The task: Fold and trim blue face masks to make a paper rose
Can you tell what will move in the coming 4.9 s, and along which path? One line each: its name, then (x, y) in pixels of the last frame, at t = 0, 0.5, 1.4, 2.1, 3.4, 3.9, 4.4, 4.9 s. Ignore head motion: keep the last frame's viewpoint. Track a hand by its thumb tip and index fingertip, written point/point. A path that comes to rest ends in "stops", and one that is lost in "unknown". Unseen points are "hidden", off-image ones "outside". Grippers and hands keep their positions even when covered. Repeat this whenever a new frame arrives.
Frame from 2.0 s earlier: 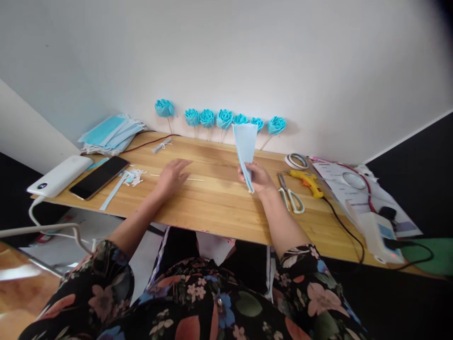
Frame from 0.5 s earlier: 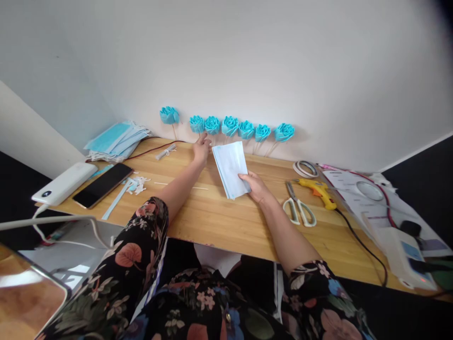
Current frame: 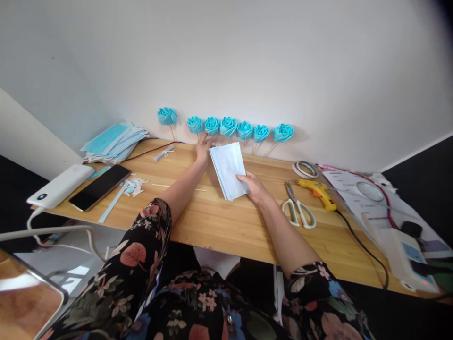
stack of trimmed blue face masks: (229, 170) (229, 170) (228, 170) (228, 171) (230, 198) (223, 196) stops
left hand: (212, 141)/(211, 133) (210, 144)/(210, 136) (202, 131)/(193, 122) (203, 132)/(195, 123) (254, 152)/(251, 143) (254, 143)/(255, 143) (255, 148)/(255, 145) (241, 140)/(238, 134)
right hand: (236, 177)/(234, 175) (236, 177)/(233, 174) (235, 177)/(233, 175) (235, 177)/(233, 175) (234, 199)/(230, 197) stops

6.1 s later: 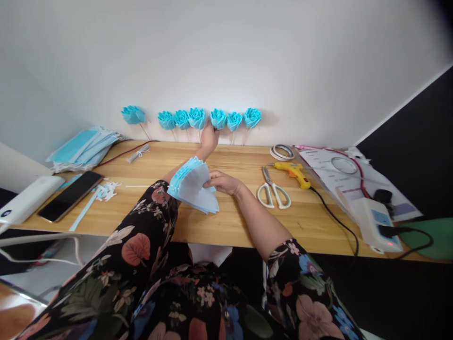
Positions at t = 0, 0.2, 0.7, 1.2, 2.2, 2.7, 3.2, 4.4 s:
stack of trimmed blue face masks: (193, 186) (192, 186) (194, 186) (195, 185) (195, 185) (197, 183) (204, 165) (201, 158)
left hand: (215, 132)/(219, 127) (215, 132)/(219, 128) (200, 139)/(202, 138) (199, 132)/(201, 133) (200, 135)/(202, 132) unknown
right hand: (203, 188)/(200, 187) (203, 188)/(199, 186) (203, 187)/(200, 187) (203, 186)/(202, 186) (203, 186)/(202, 187) (204, 185)/(203, 184) (209, 172)/(208, 170) (243, 145)/(242, 144)

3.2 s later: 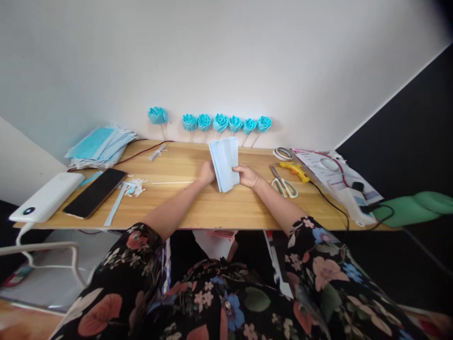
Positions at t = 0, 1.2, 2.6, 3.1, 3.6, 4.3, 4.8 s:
right hand: (231, 170)/(228, 168) (255, 147)/(253, 146) (254, 140)/(253, 141) (260, 130)/(269, 119) (259, 126)/(262, 123) (272, 128)/(274, 126) (241, 148)/(236, 153)

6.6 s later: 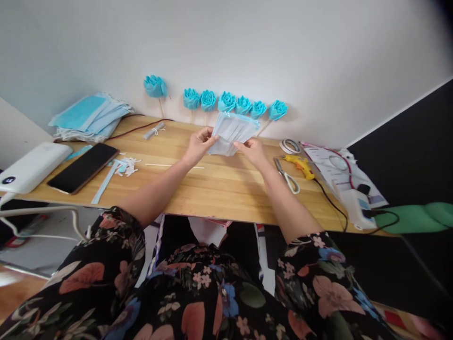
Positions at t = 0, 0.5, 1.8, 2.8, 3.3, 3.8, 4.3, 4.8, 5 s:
stack of trimmed blue face masks: (232, 134) (239, 134) (232, 145) (231, 146) (232, 145) (220, 141) (230, 145) (237, 139) (234, 140)
left hand: (220, 138)/(217, 138) (215, 136)/(216, 142) (223, 142)/(219, 147) (222, 142)/(218, 148) (226, 148)/(221, 154) (219, 141)/(218, 142) (227, 148)/(225, 153) (227, 148)/(224, 147) (226, 150)/(223, 146)
right hand: (232, 144)/(232, 145) (240, 148)/(236, 149) (236, 149)/(235, 153) (235, 150)/(233, 152) (238, 147)/(241, 158) (261, 137)/(257, 137) (237, 146)/(237, 145) (241, 144)/(241, 140) (234, 148)/(234, 143)

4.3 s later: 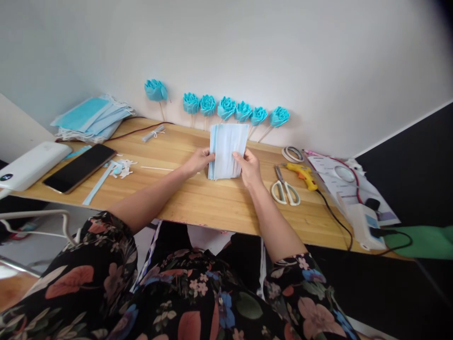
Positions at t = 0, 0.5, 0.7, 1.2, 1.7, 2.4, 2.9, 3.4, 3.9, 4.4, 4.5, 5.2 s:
stack of trimmed blue face masks: (227, 151) (234, 145) (231, 146) (227, 148) (218, 144) (222, 143) (215, 143) (223, 149) (216, 142) (222, 149) (224, 150) (257, 146)
left hand: (223, 154)/(222, 158) (224, 154)/(221, 152) (223, 155)/(220, 152) (220, 147)/(220, 154) (210, 139)/(216, 141) (209, 137)/(217, 140) (204, 137)/(211, 139) (214, 142)/(222, 144) (204, 136)/(212, 138) (214, 142)/(221, 144) (216, 143)/(222, 147) (205, 137)/(212, 136)

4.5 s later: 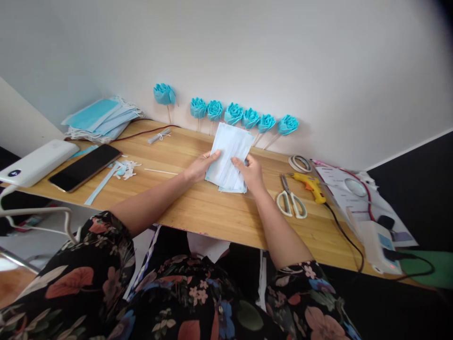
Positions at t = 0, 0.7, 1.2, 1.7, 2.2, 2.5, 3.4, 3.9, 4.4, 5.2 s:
stack of trimmed blue face masks: (229, 157) (263, 155) (235, 154) (240, 152) (236, 150) (232, 149) (225, 151) stops
left hand: (221, 150)/(228, 153) (211, 142)/(218, 141) (225, 155)/(230, 154) (229, 160)/(231, 154) (229, 164)/(227, 153) (225, 158)/(225, 155) (221, 151)/(220, 147) (220, 151)/(221, 149) (218, 149)/(219, 147) (216, 148)/(218, 146)
right hand: (234, 158)/(234, 157) (265, 148)/(282, 138) (242, 154)/(243, 152) (247, 151)/(254, 139) (234, 158)/(237, 151) (233, 157)/(234, 154) (239, 153)/(235, 157) (237, 154)/(239, 161) (245, 151)/(245, 153) (244, 152)/(243, 144)

